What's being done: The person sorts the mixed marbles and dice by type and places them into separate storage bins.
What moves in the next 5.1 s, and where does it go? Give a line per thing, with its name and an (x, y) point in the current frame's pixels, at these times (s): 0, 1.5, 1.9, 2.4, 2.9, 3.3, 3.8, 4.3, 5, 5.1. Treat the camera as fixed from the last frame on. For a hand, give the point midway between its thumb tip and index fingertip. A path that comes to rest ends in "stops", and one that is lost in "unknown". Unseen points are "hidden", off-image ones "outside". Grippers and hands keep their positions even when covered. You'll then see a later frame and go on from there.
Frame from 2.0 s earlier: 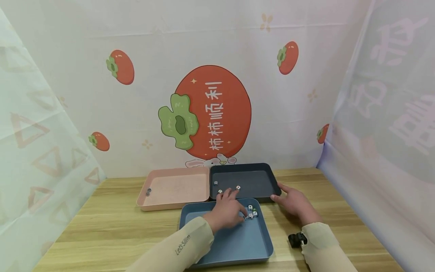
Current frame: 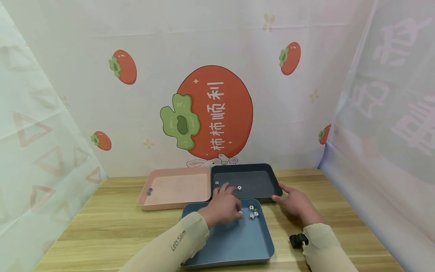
small white die: (241, 213) (220, 184) (216, 186) stops
left hand: (242, 217) (221, 185) (217, 180) (219, 181) (239, 192) (250, 208) (253, 221) (251, 220) (247, 224) (247, 225)

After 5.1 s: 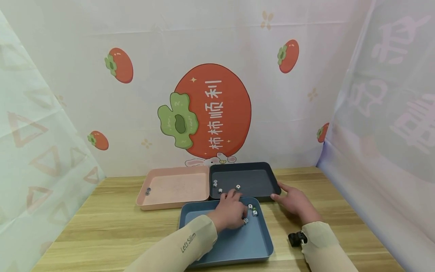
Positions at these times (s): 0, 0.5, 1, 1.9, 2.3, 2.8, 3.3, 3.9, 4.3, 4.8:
small white die: (246, 221) (248, 221) (248, 219) (216, 183) (216, 183) (215, 182) hidden hidden hidden hidden
small white die: (250, 206) (250, 206) (250, 206) (250, 206) (250, 206) (250, 206) (250, 206) (250, 206) (248, 208) (243, 211)
left hand: (245, 224) (248, 226) (248, 224) (217, 185) (217, 185) (215, 182) (226, 187) (248, 207) (247, 211) (244, 214)

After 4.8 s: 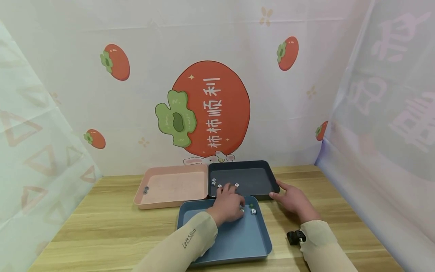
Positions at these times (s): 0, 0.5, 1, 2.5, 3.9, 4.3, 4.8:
small white die: (242, 210) (240, 212) (240, 211) (219, 182) (218, 183) (225, 190) (225, 190)
left hand: (243, 213) (241, 215) (242, 215) (220, 186) (221, 185) (222, 181) (231, 184)

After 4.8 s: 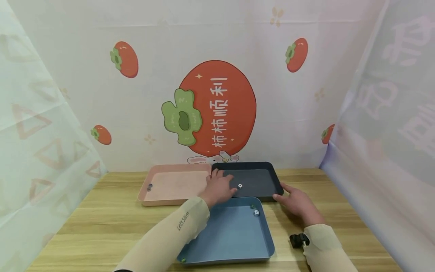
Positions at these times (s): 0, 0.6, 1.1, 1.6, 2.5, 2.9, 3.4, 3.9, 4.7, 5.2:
glass marble: (252, 207) (252, 207) (252, 207) (252, 207) (252, 211) (249, 203) (225, 181) (190, 178) hidden hidden
left hand: (235, 185) (251, 205) (252, 208) (252, 208) (253, 213) (252, 207) (228, 184) (190, 180) (152, 190) (153, 188)

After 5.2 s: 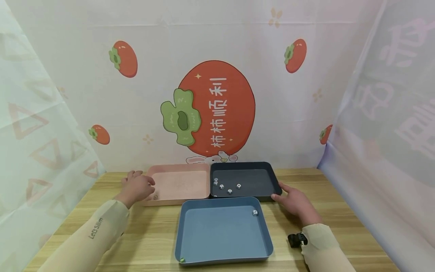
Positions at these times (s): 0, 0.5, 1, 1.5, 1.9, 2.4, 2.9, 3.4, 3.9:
small white die: (255, 212) (255, 212) (255, 212) (255, 212) (255, 212) (254, 213) (252, 214) (247, 215) (243, 214)
left hand: (152, 188) (162, 188) (197, 178) (242, 202) (253, 213) (254, 215) (253, 216) (248, 218) (244, 217)

